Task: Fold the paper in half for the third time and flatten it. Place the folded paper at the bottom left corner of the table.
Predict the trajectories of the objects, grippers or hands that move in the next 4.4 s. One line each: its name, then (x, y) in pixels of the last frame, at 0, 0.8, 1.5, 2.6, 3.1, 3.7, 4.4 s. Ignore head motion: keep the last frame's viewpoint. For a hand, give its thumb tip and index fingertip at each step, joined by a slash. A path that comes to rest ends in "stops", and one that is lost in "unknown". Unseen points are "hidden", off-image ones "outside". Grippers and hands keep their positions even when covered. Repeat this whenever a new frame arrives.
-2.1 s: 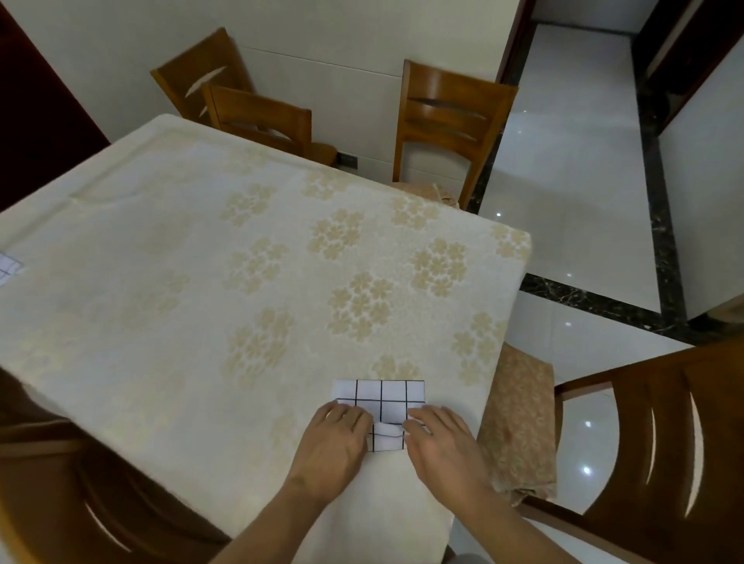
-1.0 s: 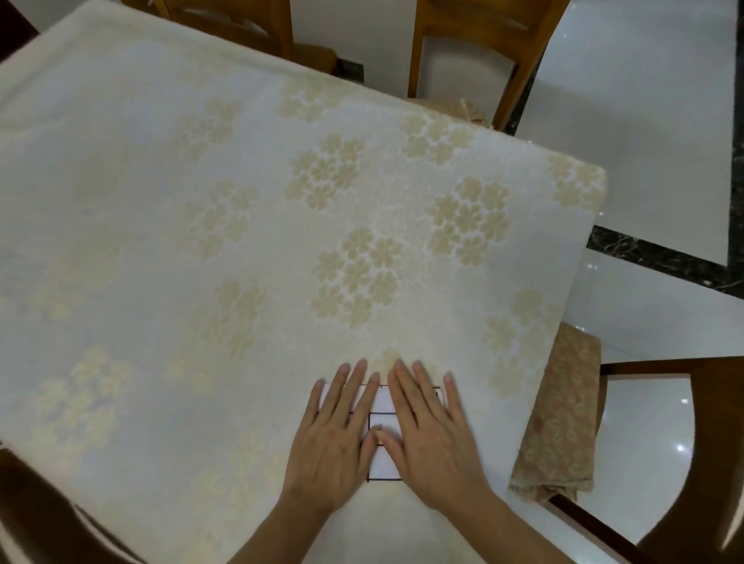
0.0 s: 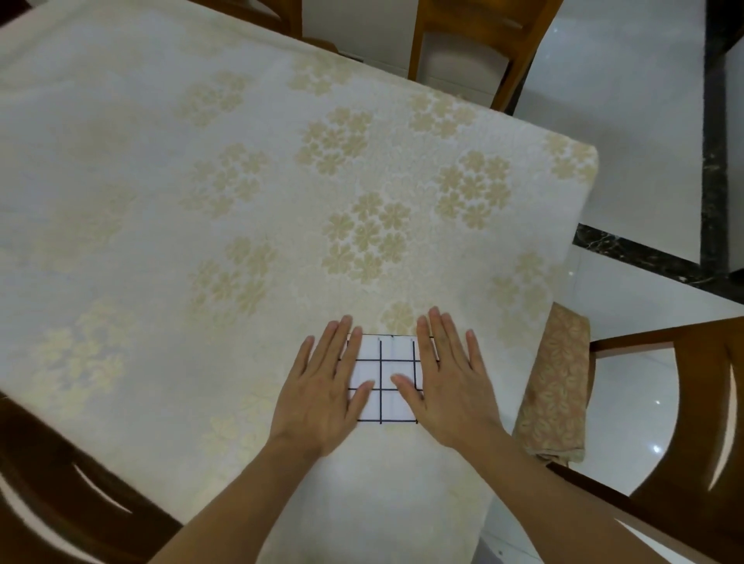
folded white grid-patterned paper: (389, 379) (388, 378) (387, 379) (382, 370) (375, 385) (385, 474) outside
left hand: (366, 380)/(351, 330) (371, 385)/(350, 333) (316, 378)/(308, 383) (322, 374)/(322, 390) (279, 369)/(289, 406) (243, 531)/outside unknown
right hand: (401, 372)/(431, 322) (394, 391)/(427, 340) (447, 370)/(457, 382) (430, 361)/(433, 366) (470, 324)/(454, 370) (460, 351)/(467, 385) outside

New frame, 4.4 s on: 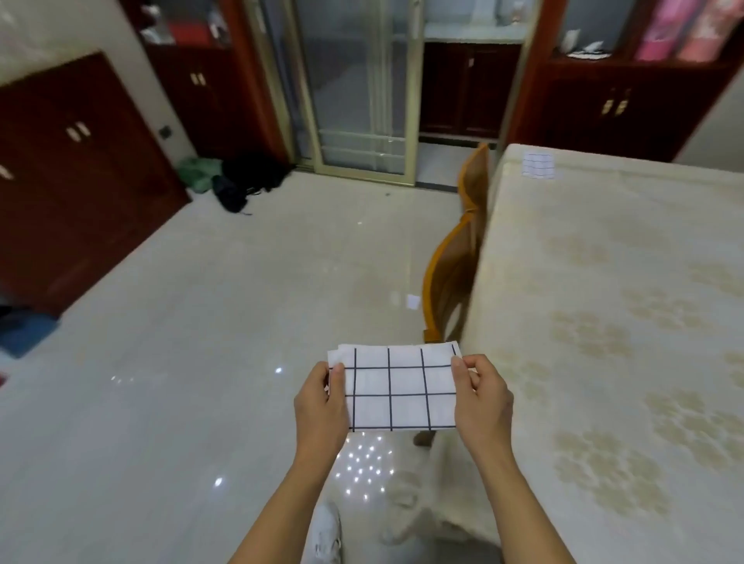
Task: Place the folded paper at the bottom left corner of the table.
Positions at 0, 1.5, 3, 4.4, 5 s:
folded white grid-patterned paper: (396, 387) (267, 221) (376, 106) (521, 96) (554, 108)
left hand: (336, 365)/(338, 393) (233, 210)/(228, 226) (358, 97)/(355, 103) (517, 84)/(510, 87) (561, 100)/(549, 97)
right hand: (458, 360)/(454, 376) (306, 206)/(303, 218) (403, 102)/(399, 109) (544, 101)/(536, 105) (567, 116)/(561, 119)

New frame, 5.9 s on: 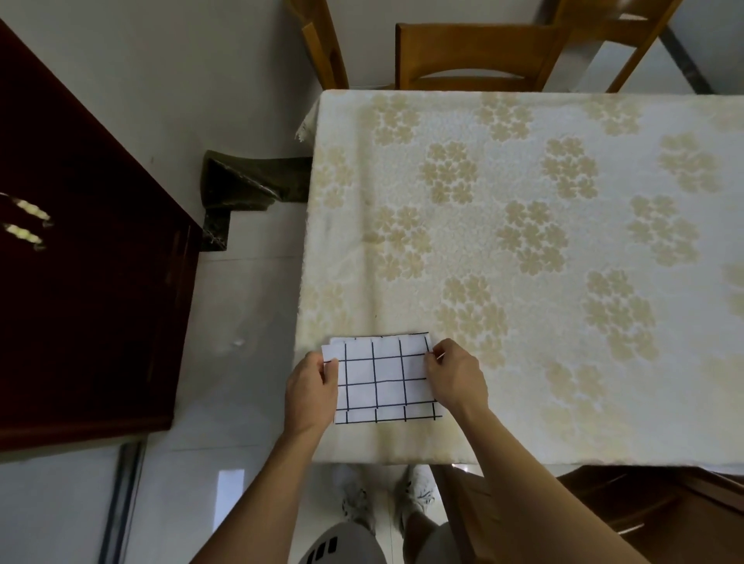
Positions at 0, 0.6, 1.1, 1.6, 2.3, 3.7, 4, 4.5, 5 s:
folded white grid-patterned paper: (379, 372) (379, 373) (380, 374) (382, 380) (384, 385) (387, 392) stops
left hand: (329, 363)/(326, 379) (352, 429)/(345, 394) (357, 438)/(348, 397) (360, 447)/(350, 403) (365, 463)/(355, 419) (385, 452)/(374, 403) (384, 448)/(373, 405) (387, 448)/(366, 393) (392, 454)/(368, 406)
right hand: (431, 352)/(432, 358) (436, 423)/(429, 389) (429, 437)/(427, 393) (433, 448)/(429, 397) (427, 469)/(436, 406) (414, 426)/(429, 383) (413, 425)/(430, 384) (399, 456)/(422, 425) (402, 447)/(419, 413)

